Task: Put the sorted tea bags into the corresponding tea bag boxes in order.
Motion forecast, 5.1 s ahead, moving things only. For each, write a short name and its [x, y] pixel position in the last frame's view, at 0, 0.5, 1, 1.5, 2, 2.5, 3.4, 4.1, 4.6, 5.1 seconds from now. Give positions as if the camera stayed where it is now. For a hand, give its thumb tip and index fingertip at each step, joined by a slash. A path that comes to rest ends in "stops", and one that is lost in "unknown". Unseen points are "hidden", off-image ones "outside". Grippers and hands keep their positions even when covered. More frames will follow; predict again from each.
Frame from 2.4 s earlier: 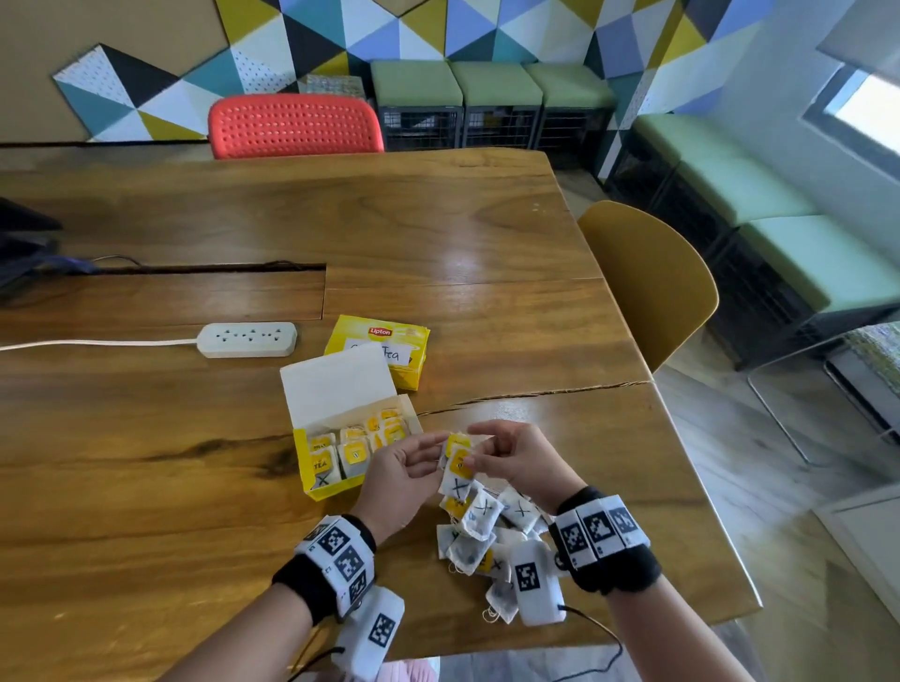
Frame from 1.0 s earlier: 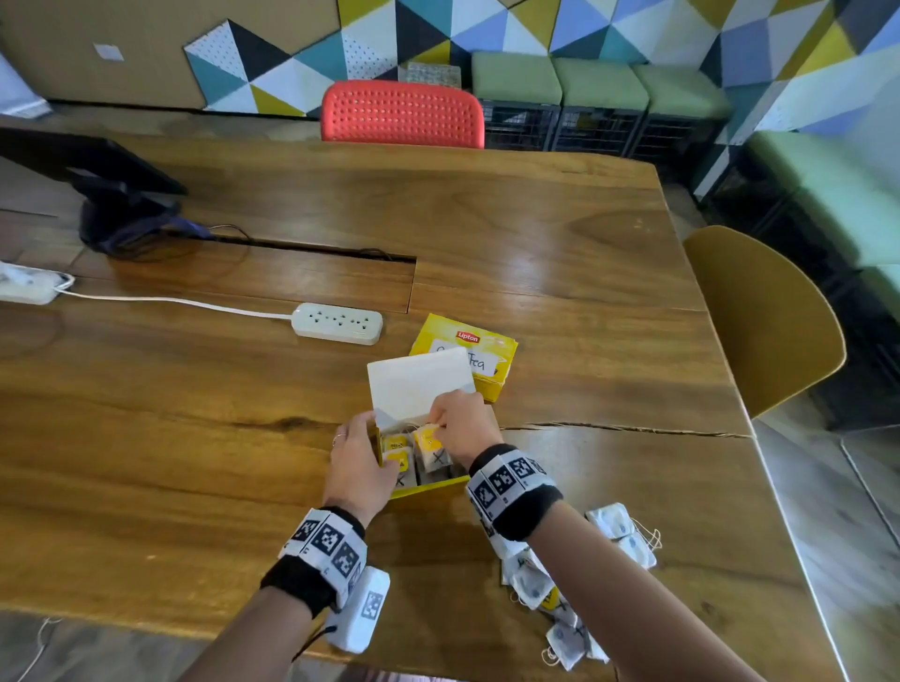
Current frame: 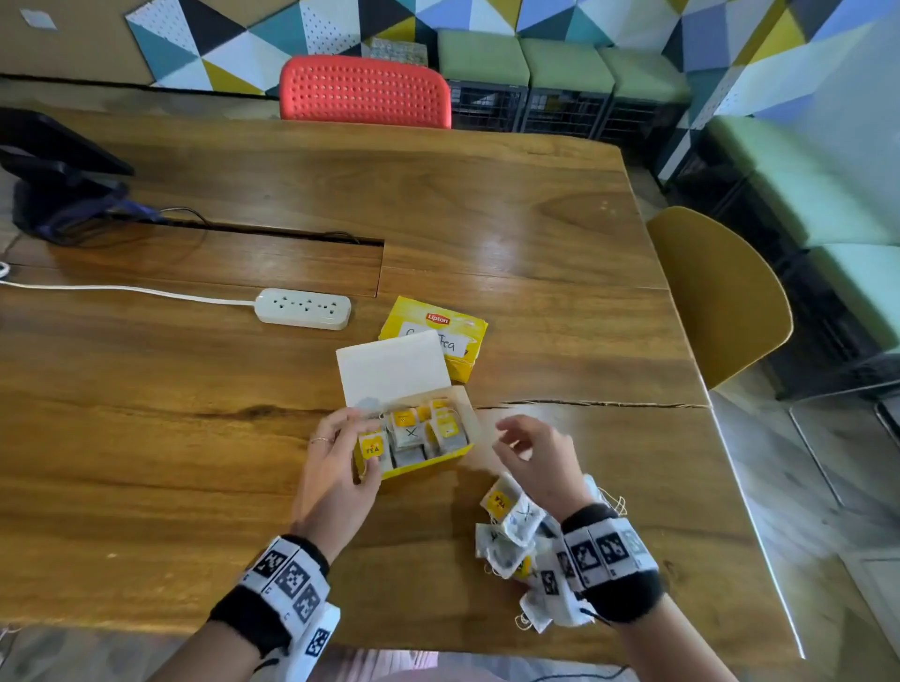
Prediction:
bunch of yellow-tagged tea bags: [579, 492] [579, 492] [567, 482] [553, 470] [537, 456] [471, 462] [407, 421] [417, 441] stops
bunch of yellow-tagged tea bags: [510, 508] [510, 508] [510, 508] [510, 508] [510, 508] [510, 508] [510, 508] [510, 508] [510, 508] [528, 515]
left hand: [373, 460]/[378, 427] [449, 528]/[467, 516] [566, 558]/[550, 487] [509, 490]/[521, 491] [503, 462]/[503, 454] [465, 456]/[477, 466] [406, 405]/[415, 411] [419, 432]/[410, 416] [491, 509]/[503, 495] [522, 512]/[536, 510]
right hand: [498, 443]/[493, 429] [594, 524]/[605, 508] [546, 502]/[569, 507] [558, 488]/[570, 490] [556, 457]/[552, 439] [488, 463]/[487, 454] [485, 458]/[488, 457] [524, 479]/[523, 477] [550, 508]/[550, 503] [577, 563]/[583, 522]

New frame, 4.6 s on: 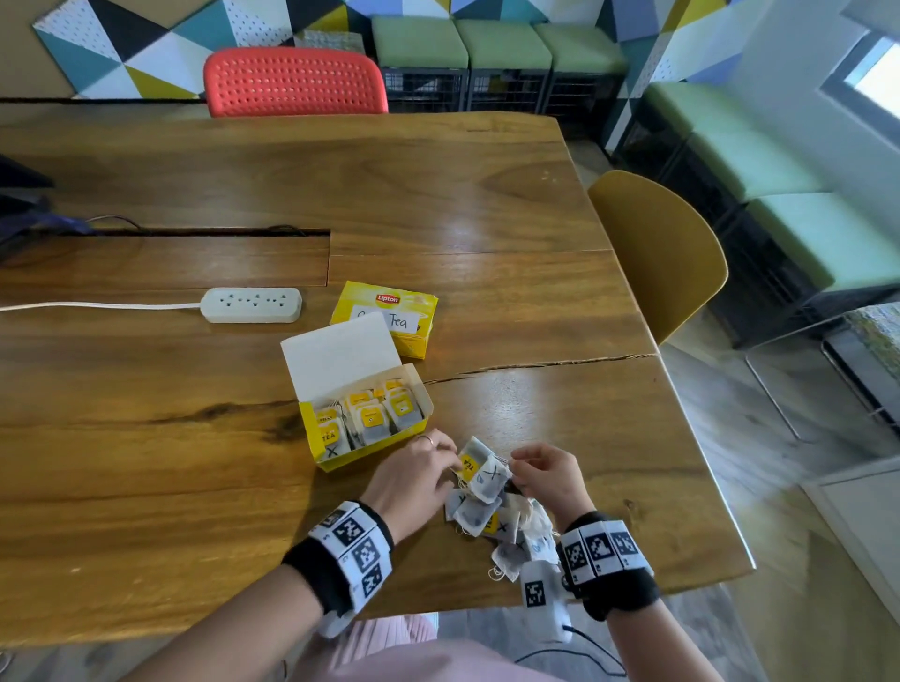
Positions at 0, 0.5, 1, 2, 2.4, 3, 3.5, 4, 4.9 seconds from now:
bunch of yellow-tagged tea bags: [482, 468] [495, 476] [502, 438] [491, 408] [486, 407] [506, 415] [525, 417] [544, 427] [482, 412]
left hand: [453, 471]/[464, 457] [486, 472]/[500, 470] [496, 439]/[493, 432] [482, 400]/[480, 398] [477, 398]/[476, 393] [490, 443]/[483, 435] [469, 395]/[501, 425] [475, 423]/[484, 433] [459, 401]/[468, 399]
right hand: [512, 465]/[512, 460] [544, 514]/[547, 475] [567, 466]/[568, 467] [530, 466]/[526, 431] [516, 427]/[514, 422] [504, 416]/[507, 414] [524, 414]/[529, 411] [540, 425]/[539, 417] [484, 423]/[486, 409]

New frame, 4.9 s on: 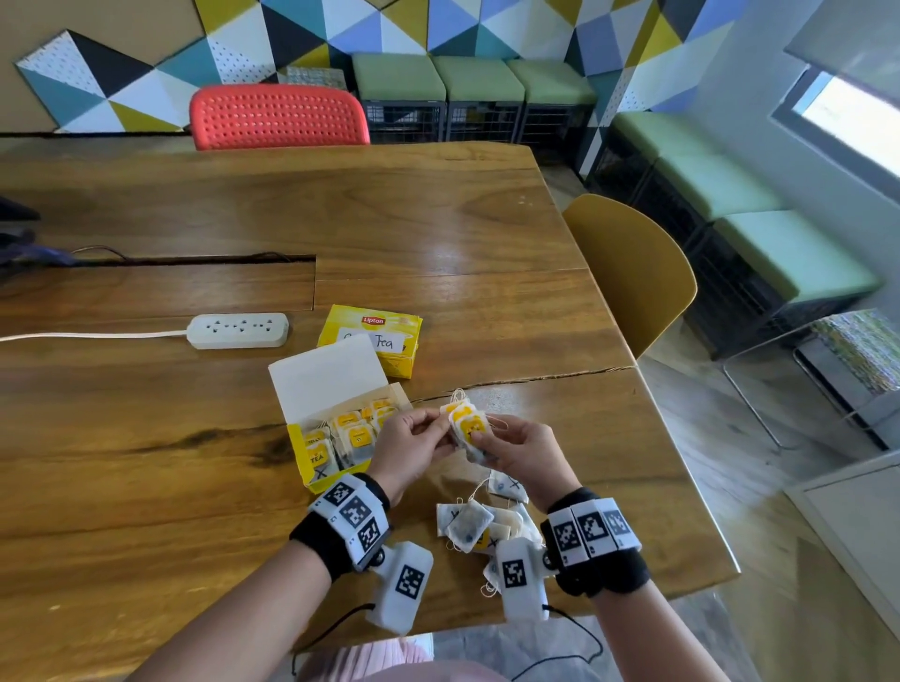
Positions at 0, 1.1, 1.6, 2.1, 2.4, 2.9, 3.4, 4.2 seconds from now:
bunch of yellow-tagged tea bags: [468, 427] [317, 438] [317, 450] stops
bunch of yellow-tagged tea bags: hidden hidden hidden hidden [469, 524] [472, 525] [440, 464] [455, 460]
left hand: [446, 417]/[455, 415] [296, 443]/[277, 428] [291, 443]/[276, 424] [302, 452]/[301, 424] [378, 498]/[392, 483] [467, 529]/[476, 507] [446, 474]/[433, 476] [456, 468]/[450, 456]
right hand: [471, 438]/[472, 424] [325, 439]/[348, 442] [329, 452]/[319, 434] [428, 431]/[424, 414] [491, 504]/[483, 493] [488, 537]/[480, 518] [476, 491]/[496, 492] [480, 456]/[479, 463]

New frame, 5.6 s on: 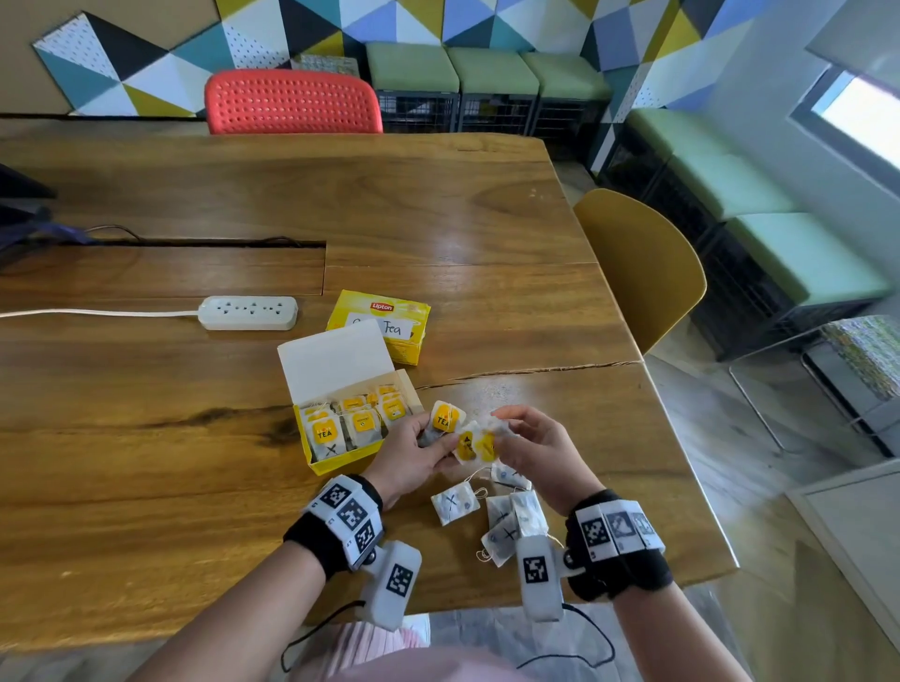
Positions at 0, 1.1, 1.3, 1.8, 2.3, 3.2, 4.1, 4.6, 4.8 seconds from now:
bunch of yellow-tagged tea bags: [464, 433] [443, 432] [440, 430] [431, 430] [441, 428] [429, 431] [421, 422] [358, 401] [354, 412]
left hand: [458, 436]/[460, 424] [435, 432]/[444, 435] [432, 429]/[443, 430] [431, 432]/[435, 428] [429, 428]/[434, 435] [422, 416]/[435, 430] [410, 406]/[430, 414] [355, 397]/[344, 389] [335, 404]/[331, 391]
right hand: [493, 440]/[491, 421] [455, 435]/[455, 429] [457, 433]/[459, 429] [443, 442]/[459, 431] [461, 443]/[464, 421] [436, 440]/[443, 432] [424, 434]/[425, 431] [367, 402]/[368, 413] [369, 409]/[379, 422]

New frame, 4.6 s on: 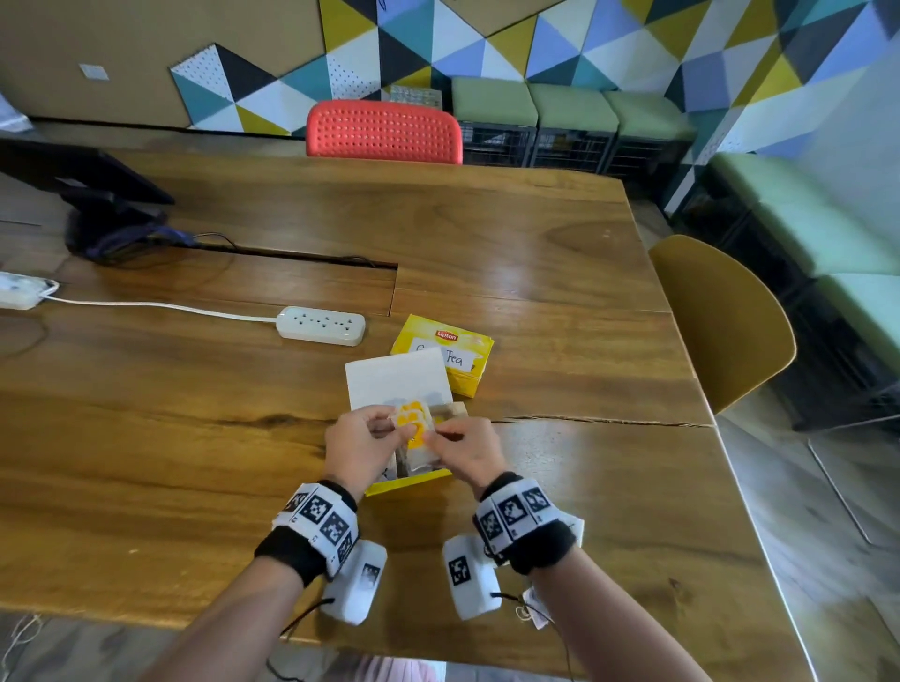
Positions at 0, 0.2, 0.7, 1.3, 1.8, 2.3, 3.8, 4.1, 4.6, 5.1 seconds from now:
bunch of yellow-tagged tea bags: [415, 429] [408, 438] [410, 438] [408, 451] stops
bunch of yellow-tagged tea bags: hidden hidden hidden [579, 598] [577, 580] [584, 559] [537, 477] [540, 477] [523, 476] [524, 475]
left hand: [414, 425]/[403, 415] [392, 429]/[390, 415] [424, 455]/[417, 431] [466, 504]/[477, 492] [512, 564]/[515, 534] [497, 511]/[509, 500] [556, 498]/[534, 472] [547, 497]/[539, 480] [529, 490]/[522, 476] [533, 484]/[534, 485]
right hand: [424, 431]/[423, 443] [424, 437]/[433, 454] [423, 457]/[423, 463] [561, 518]/[557, 506] [563, 605]/[587, 581] [592, 561]/[574, 541] [556, 483]/[545, 483] [580, 476]/[582, 479] [556, 490]/[545, 486] [548, 481]/[548, 488]

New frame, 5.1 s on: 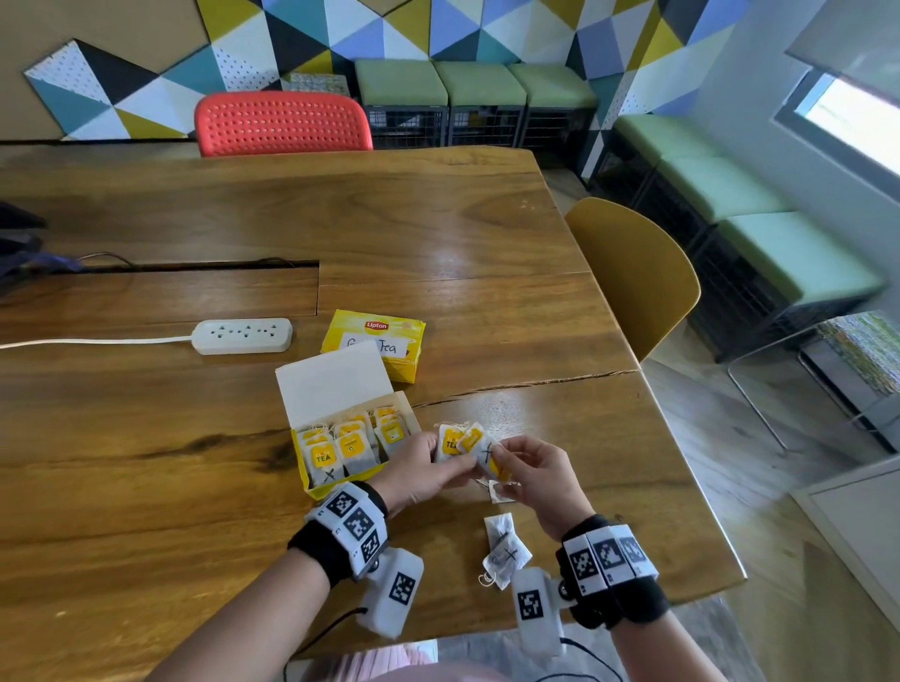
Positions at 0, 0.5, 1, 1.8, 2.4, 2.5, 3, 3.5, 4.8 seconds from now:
bunch of yellow-tagged tea bags: [465, 447] [467, 452] [451, 443] [445, 450] [425, 421] [425, 421] [388, 401] [385, 422] hidden
left hand: [476, 455]/[477, 455] [455, 422]/[478, 445] [429, 417]/[452, 430] [446, 458]/[453, 441] [424, 403]/[436, 415] [420, 406]/[427, 426] [389, 397]/[389, 412] [381, 408]/[378, 420] [411, 450]/[425, 436]
right hand: [491, 449]/[491, 455] [479, 449]/[479, 458] [482, 470]/[475, 452] [460, 415]/[470, 404] [436, 420]/[431, 420] [435, 417]/[432, 416] [397, 400]/[399, 399] [402, 418]/[413, 415] [493, 429]/[487, 422]

